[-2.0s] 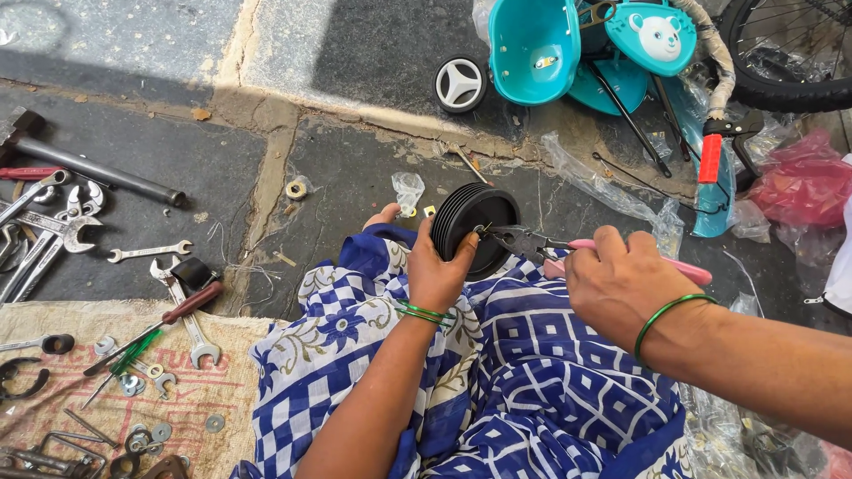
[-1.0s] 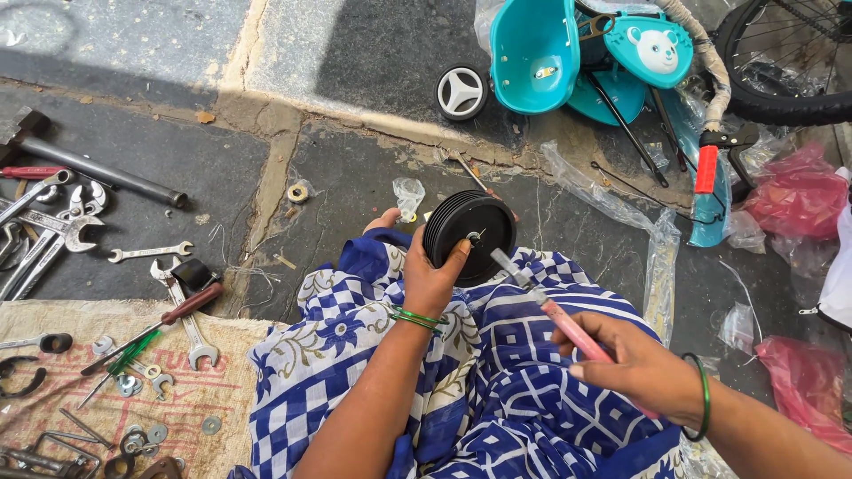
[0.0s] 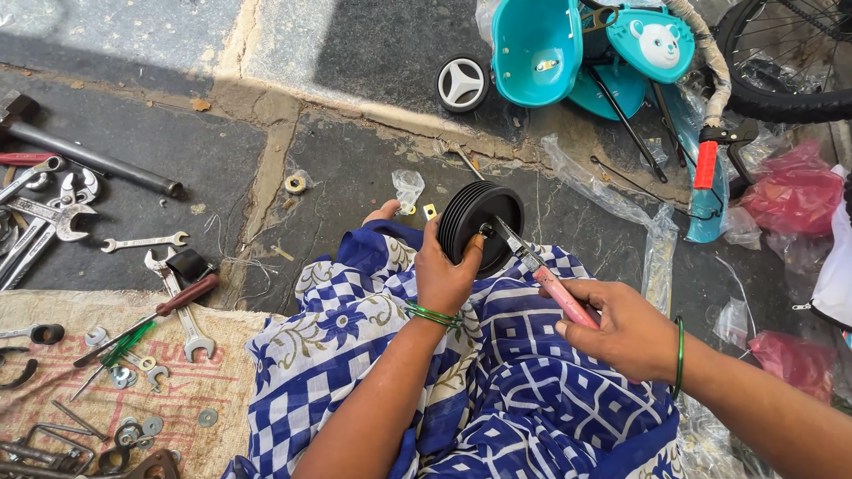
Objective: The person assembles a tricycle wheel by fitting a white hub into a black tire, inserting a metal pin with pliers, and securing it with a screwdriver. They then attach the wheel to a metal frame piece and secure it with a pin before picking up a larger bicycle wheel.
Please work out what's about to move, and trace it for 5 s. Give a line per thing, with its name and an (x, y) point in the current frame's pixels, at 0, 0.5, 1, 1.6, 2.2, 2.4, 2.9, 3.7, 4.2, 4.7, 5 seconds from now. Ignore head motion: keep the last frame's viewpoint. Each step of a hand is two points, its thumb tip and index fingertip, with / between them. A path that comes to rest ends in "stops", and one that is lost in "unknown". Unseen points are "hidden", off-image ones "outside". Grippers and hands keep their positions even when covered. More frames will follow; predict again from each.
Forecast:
pink-handled pliers: (546, 275) (557, 270) (563, 262) (559, 263) (559, 270) (555, 281) (559, 285) (561, 273) stops
left hand: (480, 237)/(455, 215) (481, 243)/(464, 220) (483, 234)/(460, 215) (482, 233)/(462, 216) (488, 234)/(469, 220) (487, 233)/(470, 222) (491, 232)/(473, 227) (487, 231)/(471, 229) (487, 225)/(469, 227) (487, 226)/(468, 228) (489, 224)/(469, 237)
right hand: (562, 329)/(544, 288) (594, 326)/(559, 283) (590, 336)/(566, 276) (585, 340)/(565, 282) (588, 348)/(572, 292) (578, 358)/(560, 302) (590, 342)/(565, 296) (604, 346)/(583, 299) (597, 348)/(587, 298) (598, 348)/(585, 299) (606, 344)/(589, 301)

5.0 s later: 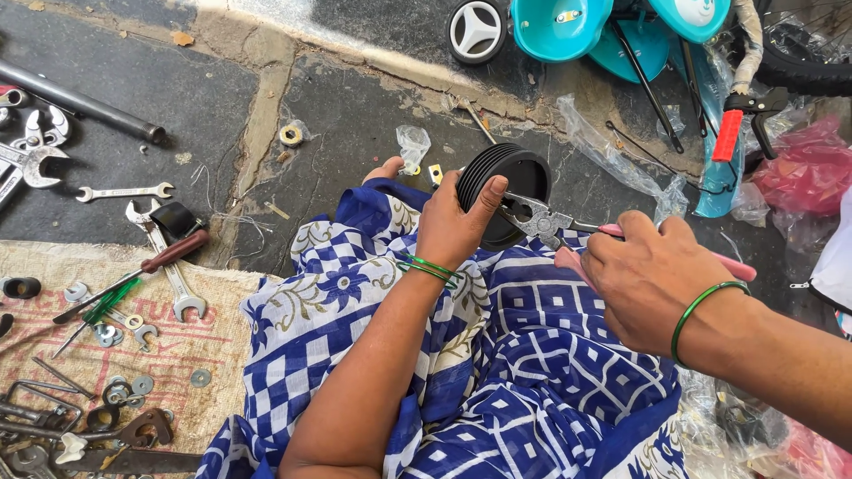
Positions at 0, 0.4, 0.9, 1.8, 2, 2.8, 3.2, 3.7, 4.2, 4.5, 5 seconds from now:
black training wheel with metal bracket: (505, 194) (499, 194) (492, 196) (507, 189) (506, 189) (490, 191) (489, 195) (487, 186) stops
pink-handled pliers: (571, 237) (554, 268) (574, 274) (562, 251) (561, 252) (580, 259) (573, 244) (568, 240) (546, 252) (526, 249) (553, 251)
left hand: (504, 181)/(478, 196) (497, 180)/(478, 188) (485, 192)/(475, 188) (510, 203)/(472, 175) (509, 206)/(474, 176) (484, 195)/(473, 180) (486, 202)/(472, 185) (485, 194)/(469, 177) (479, 196)/(468, 176) (473, 192)/(461, 172) (467, 185)/(464, 175)
right hand: (618, 308)/(603, 265) (593, 331)/(576, 288) (597, 357)/(585, 300) (574, 334)/(563, 278) (575, 334)/(559, 279) (610, 322)/(588, 270) (605, 308)/(588, 258) (595, 300)/(589, 263) (567, 311)/(563, 293) (537, 310)/(528, 297) (564, 323)/(557, 271)

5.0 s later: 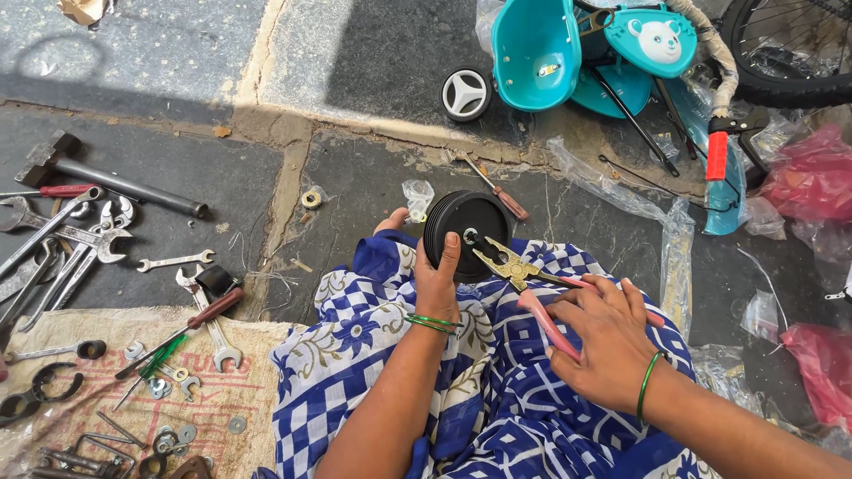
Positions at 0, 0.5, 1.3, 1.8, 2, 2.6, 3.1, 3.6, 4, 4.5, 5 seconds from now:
pink-handled pliers: (535, 287) (529, 277) (533, 283) (527, 287) (522, 288) (540, 300) (533, 280) (533, 272) (529, 274) (522, 281) (514, 287)
left hand: (450, 235)/(450, 226) (469, 253)/(455, 234) (477, 255)/(456, 234) (477, 255)/(453, 234) (475, 255)/(448, 232) (443, 243)/(440, 229) (454, 249)/(444, 232) (458, 257)/(444, 235) (465, 259)/(447, 237) (466, 257)/(447, 237) (454, 252)/(438, 233)
right hand: (553, 356)/(541, 306) (549, 357)/(537, 297) (552, 359)/(545, 302) (539, 362)/(538, 323) (531, 361)/(537, 333) (558, 363)/(546, 329) (558, 349)/(544, 300) (561, 345)/(549, 296) (558, 347)/(545, 295) (548, 352)/(535, 310) (530, 352)/(544, 341)

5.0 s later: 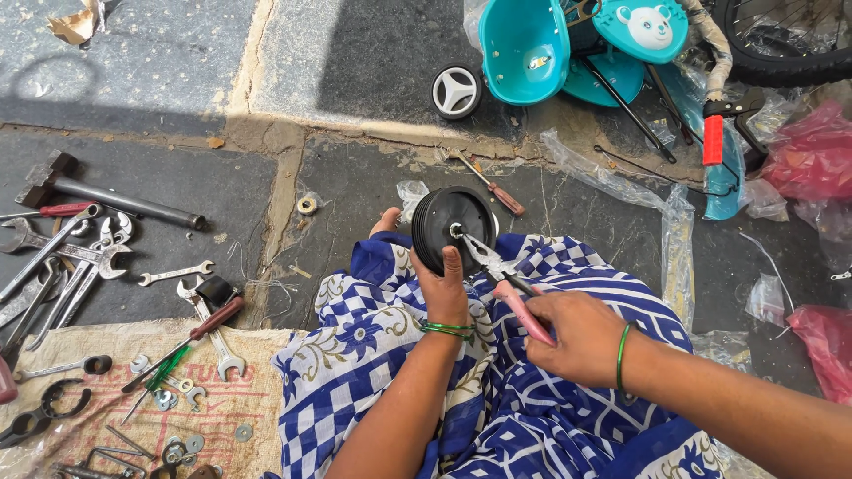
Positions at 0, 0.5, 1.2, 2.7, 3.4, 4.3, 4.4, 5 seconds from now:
black training wheel with metal bracket: (454, 230) (381, 223) (420, 224) (432, 230) (436, 232) (447, 240) (447, 249) (452, 259)
pink-handled pliers: (511, 283) (567, 222) (489, 187) stops
white three-spoke hub cap: hidden (464, 229) (475, 229) (442, 235) (441, 234) (453, 250) (450, 260) (456, 270)
left hand: (451, 250)/(434, 231) (352, 211)/(361, 210) (384, 201)/(404, 206) (406, 223)/(423, 213) (435, 247)/(429, 218) (451, 248)/(419, 218) (447, 247)/(423, 223) (454, 259)/(433, 230)
right hand: (529, 349)/(543, 337) (593, 267)/(581, 265) (471, 250)/(473, 206) (424, 270)/(456, 202) (427, 272)/(452, 207) (447, 223)/(455, 199) (447, 231)/(455, 206) (449, 247)/(454, 220)

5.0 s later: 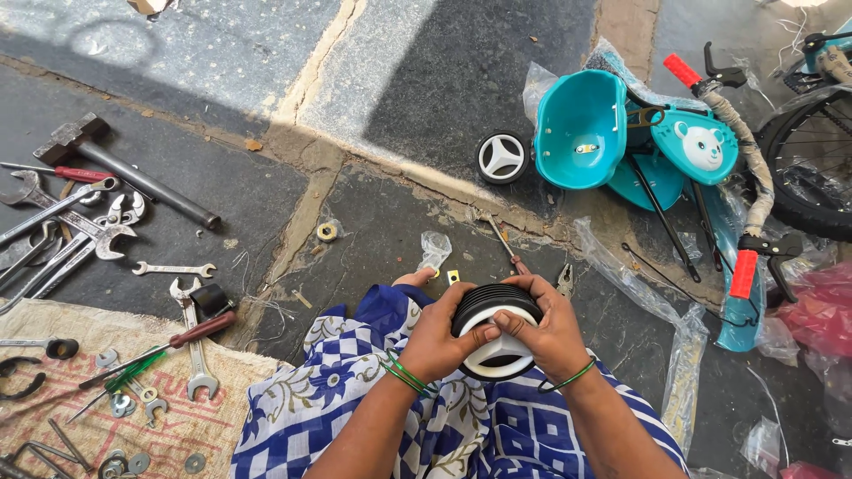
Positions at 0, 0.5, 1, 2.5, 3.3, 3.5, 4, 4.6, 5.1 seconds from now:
black training wheel with metal bracket: (498, 330) (514, 295) (511, 301) (510, 311) (499, 311) (489, 315) (490, 335) (509, 371) outside
white three-spoke hub cap: (499, 342) (522, 303) (521, 308) (513, 318) (500, 314) (489, 319) (487, 349) (504, 392) hidden
left hand: (503, 333)/(482, 294) (513, 324)/(479, 272) (510, 320)/(477, 271) (501, 307)/(488, 274) (488, 307)/(472, 277) (477, 310)/(465, 273) (502, 338)/(481, 290) (512, 400)/(484, 334) outside
right hand: (497, 317)/(505, 288) (560, 274)/(536, 271) (556, 281)/(528, 275) (508, 306)/(516, 257) (514, 305)/(513, 254) (518, 311)/(514, 273) (504, 335)/(501, 296) (507, 383)/(512, 333) outside

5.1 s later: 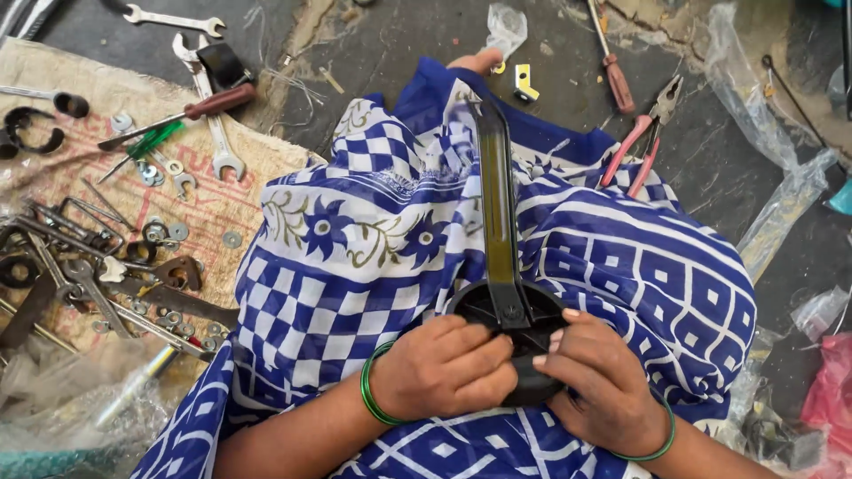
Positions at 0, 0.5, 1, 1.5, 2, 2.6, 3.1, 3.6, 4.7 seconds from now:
black training wheel with metal bracket: (513, 339) (458, 345) (432, 360) (463, 306) (510, 275) (462, 373) (457, 391) (444, 378) (470, 247)
white three-spoke hub cap: hidden hidden hidden (468, 339) (515, 302) hidden hidden hidden (471, 273)
left hand: (498, 374)/(504, 368) (444, 409)/(451, 416) (417, 413)/(417, 410) (456, 337)/(427, 292) (478, 321)/(455, 261) (443, 421)/(458, 413) (384, 387)/(356, 436) (376, 382)/(375, 386) (458, 283)/(404, 223)
right hand: (543, 373)/(540, 361) (522, 362)/(519, 363) (475, 372)/(493, 357) (475, 324)/(487, 263) (557, 298)/(546, 248) (499, 364)/(490, 361) (494, 366)/(503, 398) (484, 369)/(494, 378) (474, 282)/(507, 207)

